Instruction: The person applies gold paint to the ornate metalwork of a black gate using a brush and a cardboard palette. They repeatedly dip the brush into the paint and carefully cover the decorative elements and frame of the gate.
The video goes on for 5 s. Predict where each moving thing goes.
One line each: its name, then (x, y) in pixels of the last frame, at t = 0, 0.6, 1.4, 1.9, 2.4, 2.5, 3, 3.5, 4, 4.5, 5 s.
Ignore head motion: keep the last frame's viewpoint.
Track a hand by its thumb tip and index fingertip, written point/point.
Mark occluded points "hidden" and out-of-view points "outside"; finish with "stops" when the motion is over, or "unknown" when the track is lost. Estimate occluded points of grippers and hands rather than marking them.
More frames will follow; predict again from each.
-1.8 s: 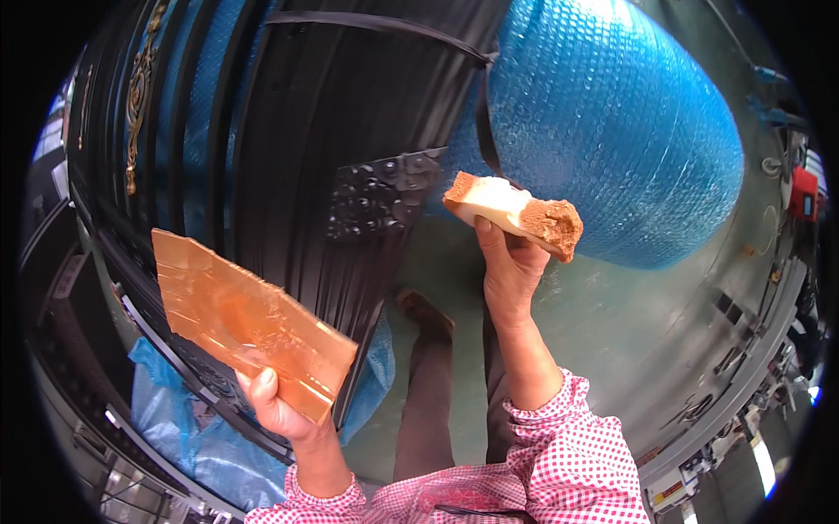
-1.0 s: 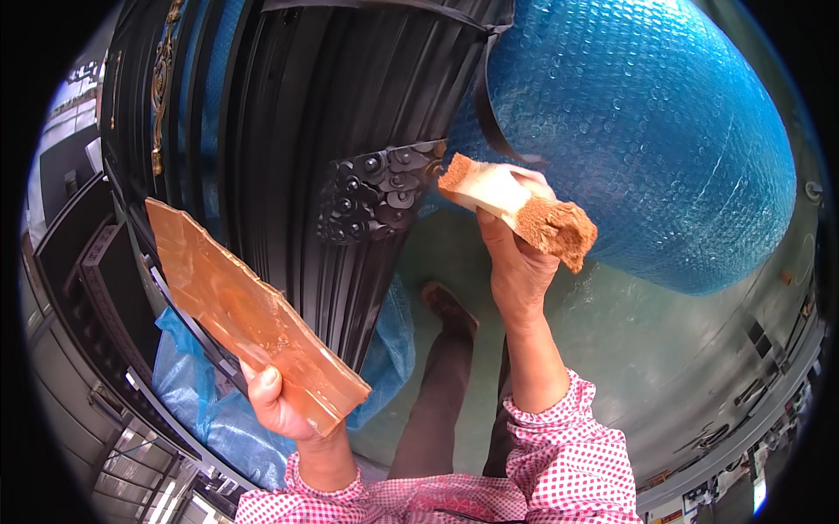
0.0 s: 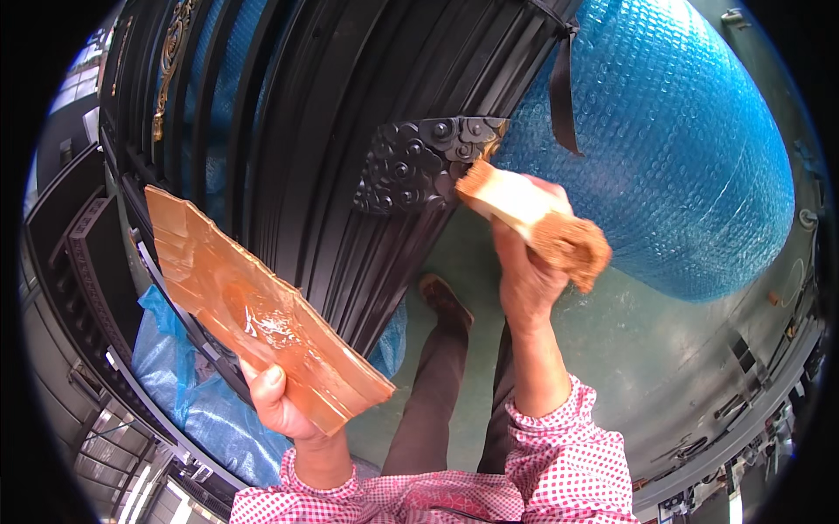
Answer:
gold-painted cardboard palette: (258, 312) (256, 313) (257, 317) (265, 318) (276, 320) (275, 311) (262, 287) (262, 285) (255, 287) (257, 289) (280, 312)
paint-stained sponge brush: (534, 223) (509, 244) (532, 240) (524, 210) (538, 199) (545, 187) (586, 190) (606, 189) (511, 159) (570, 144) (415, 106)
left hand: (265, 363)/(254, 308) (260, 365)/(244, 308) (261, 376)/(240, 312) (266, 383)/(252, 314) (273, 388)/(256, 316) (271, 379)/(258, 308) (251, 357)/(246, 292) (251, 354)/(247, 291) (248, 357)/(242, 299) (254, 358)/(248, 307) (290, 381)/(274, 333)
right hand: (486, 219)/(508, 196) (479, 233)/(502, 201) (502, 233)/(521, 195) (511, 202)/(522, 167) (523, 186)/(533, 160) (526, 184)/(536, 157) (543, 186)/(562, 162) (558, 191)/(580, 175) (516, 190)/(511, 141) (542, 181)/(531, 133) (443, 151)/(429, 117)

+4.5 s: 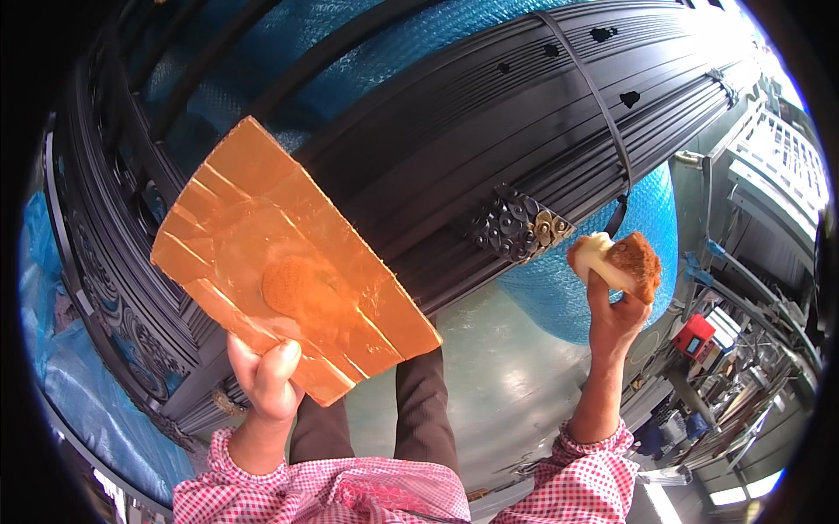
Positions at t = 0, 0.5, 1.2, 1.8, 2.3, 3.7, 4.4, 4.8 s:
gold-painted cardboard palette: (288, 263) (303, 296) (301, 319) (297, 324) (303, 323) (314, 331) (316, 325) (324, 324)
paint-stained sponge brush: (613, 263) (562, 203) (472, 190) (483, 173) (445, 198) (495, 216) (574, 267) (547, 269)
left hand: (282, 353)/(253, 280) (311, 379)/(279, 318) (325, 395)/(287, 346) (325, 395)/(288, 348) (329, 398)/(293, 349) (338, 408)/(299, 360) (335, 400)/(299, 348) (339, 400)/(303, 348)
right hand: (586, 269)/(600, 250) (560, 236)/(571, 218) (505, 214)/(515, 200) (505, 205)/(512, 191) (483, 211)/(487, 195) (522, 238)/(518, 212) (551, 268)/(559, 245) (540, 269)/(550, 244)

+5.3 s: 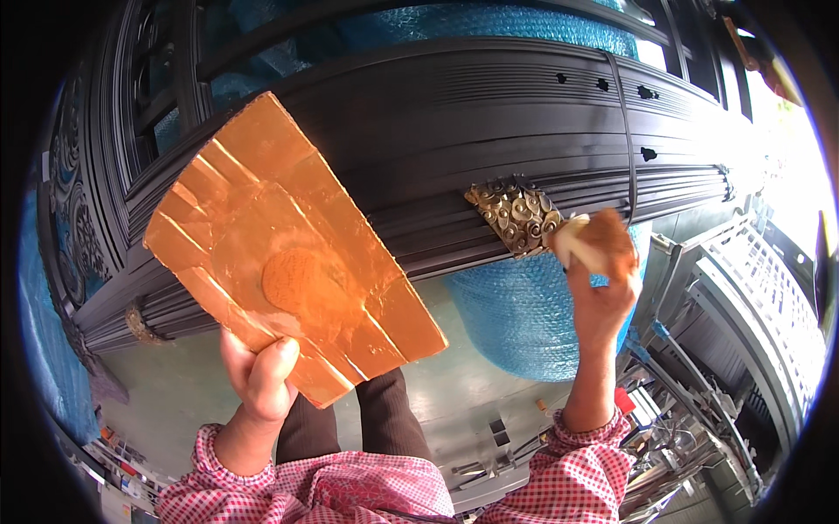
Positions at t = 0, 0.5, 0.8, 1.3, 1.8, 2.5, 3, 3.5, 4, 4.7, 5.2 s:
gold-painted cardboard palette: (288, 253) (287, 255) (284, 251) (287, 250) (285, 251) (291, 254) (294, 258) (297, 256) (300, 257) (307, 253) (299, 257)
paint-stained sponge brush: (593, 242) (562, 156) (554, 148) (548, 146) (538, 181) (602, 216) (590, 248) (589, 258) (577, 273) (580, 255) (577, 242)
left hand: (279, 350)/(254, 275) (282, 354)/(255, 277) (280, 354)/(250, 281) (282, 353)/(252, 280) (282, 355)/(249, 279) (287, 359)/(255, 283) (285, 360)/(254, 285) (290, 357)/(259, 281) stops
right hand: (574, 254)/(592, 232) (559, 196)/(567, 181) (564, 185)/(571, 173) (561, 180)/(566, 169) (576, 198)/(571, 177) (590, 233)/(596, 207) (562, 259)/(588, 231) (566, 268)/(587, 248) (565, 269)/(583, 252) (570, 263)/(586, 248) (554, 249)/(571, 234)

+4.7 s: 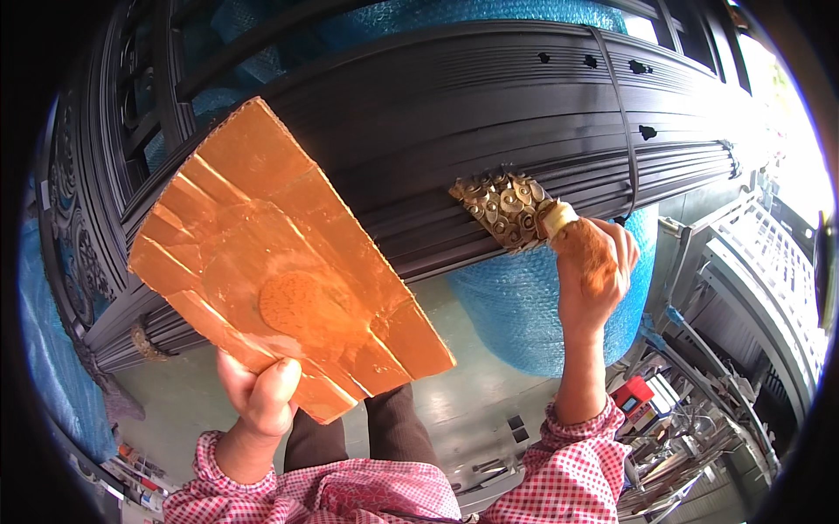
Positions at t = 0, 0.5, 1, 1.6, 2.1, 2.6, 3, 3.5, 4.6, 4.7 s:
gold-painted cardboard palette: (282, 265) (274, 269) (271, 272) (280, 272) (279, 275) (271, 284) (282, 285) (279, 288) (283, 266) (282, 266)
paint-stained sponge brush: (575, 240) (568, 225) (561, 224) (536, 270) (557, 286) (550, 281) (515, 281) (554, 344) (561, 326) (570, 331)
left hand: (280, 371)/(246, 293) (277, 371)/(245, 296) (276, 375)/(243, 298) (279, 375)/(246, 297) (275, 378)/(244, 296) (263, 380)/(232, 292) (265, 398)/(236, 289) (245, 403)/(229, 284) (245, 386)/(232, 283) (246, 385)/(232, 283)
right hand: (565, 249)/(581, 231) (545, 235)/(560, 217) (555, 246)/(572, 225) (541, 261)/(553, 245) (532, 274)/(563, 258) (517, 279)/(538, 270) (489, 280)/(523, 270) (531, 325)/(551, 323) (540, 344)/(559, 336) (543, 343)/(561, 336)

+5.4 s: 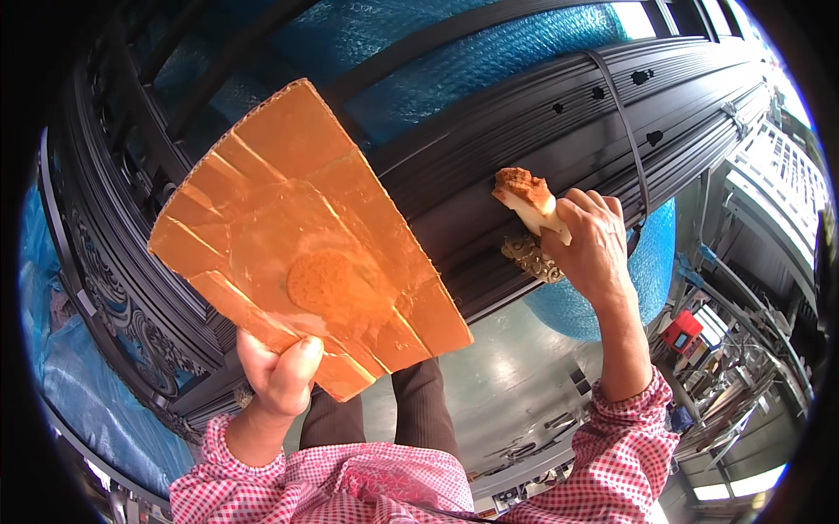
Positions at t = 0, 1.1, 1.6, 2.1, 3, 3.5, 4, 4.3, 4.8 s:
gold-painted cardboard palette: (308, 244) (313, 248) (307, 247) (310, 248) (322, 256) (367, 260) (385, 261) (368, 271) (312, 293)
paint-stained sponge brush: (530, 204) (549, 195) (543, 194) (500, 225) (548, 289) (547, 291) (537, 281) (507, 329) (456, 331)
left hand: (300, 352)/(273, 279) (311, 350)/(281, 277) (305, 360)/(278, 276) (307, 354)/(277, 273) (315, 345)/(287, 270) (362, 345)/(328, 254) (393, 345)/(347, 250) (374, 346)/(342, 257) (326, 354)/(280, 271)
right hand: (550, 234)/(560, 227) (540, 229)/(549, 218) (539, 228)/(549, 216) (527, 244)/(540, 232) (538, 282)/(551, 273) (527, 281)/(545, 273) (527, 272)/(542, 266) (494, 325)/(503, 309) (464, 324)/(476, 311)

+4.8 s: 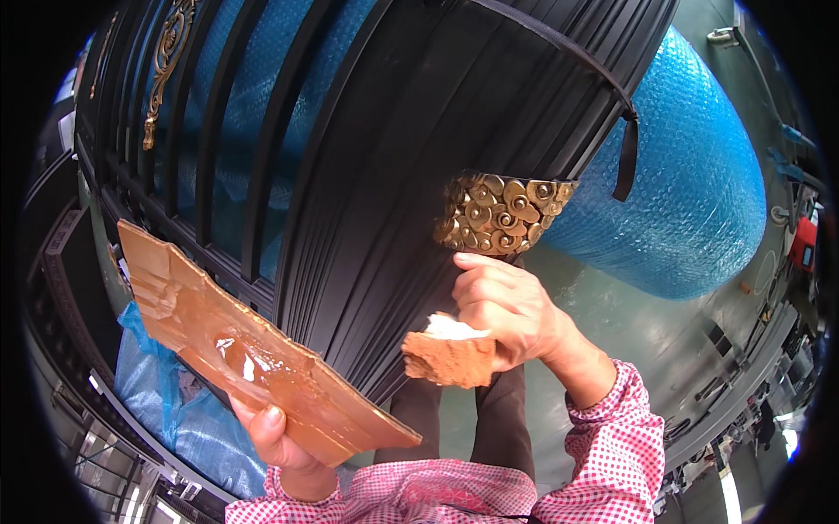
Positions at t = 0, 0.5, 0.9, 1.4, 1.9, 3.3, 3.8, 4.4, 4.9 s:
gold-painted cardboard palette: (253, 351) (251, 353) (255, 347) (243, 325) (201, 352) (245, 317) (260, 310) (276, 311) (280, 312)
paint-stained sponge brush: (450, 352) (612, 321) (579, 267) (616, 284) (359, 362) (607, 219) (598, 211) (607, 226) (565, 205)
left hand: (265, 402)/(229, 338) (264, 410)/(229, 342) (265, 412)/(226, 337) (246, 394)/(217, 327) (210, 409)/(185, 345) (264, 391)/(229, 312) (272, 385)/(233, 305) (273, 391)/(242, 310) (277, 398)/(254, 313)
right hand: (463, 341)/(473, 321) (581, 354)/(591, 303) (566, 264)/(570, 244) (572, 310)/(584, 273) (386, 374)/(375, 355) (583, 225)/(601, 212) (571, 212)/(584, 197) (560, 231)/(586, 213) (558, 220)/(582, 190)

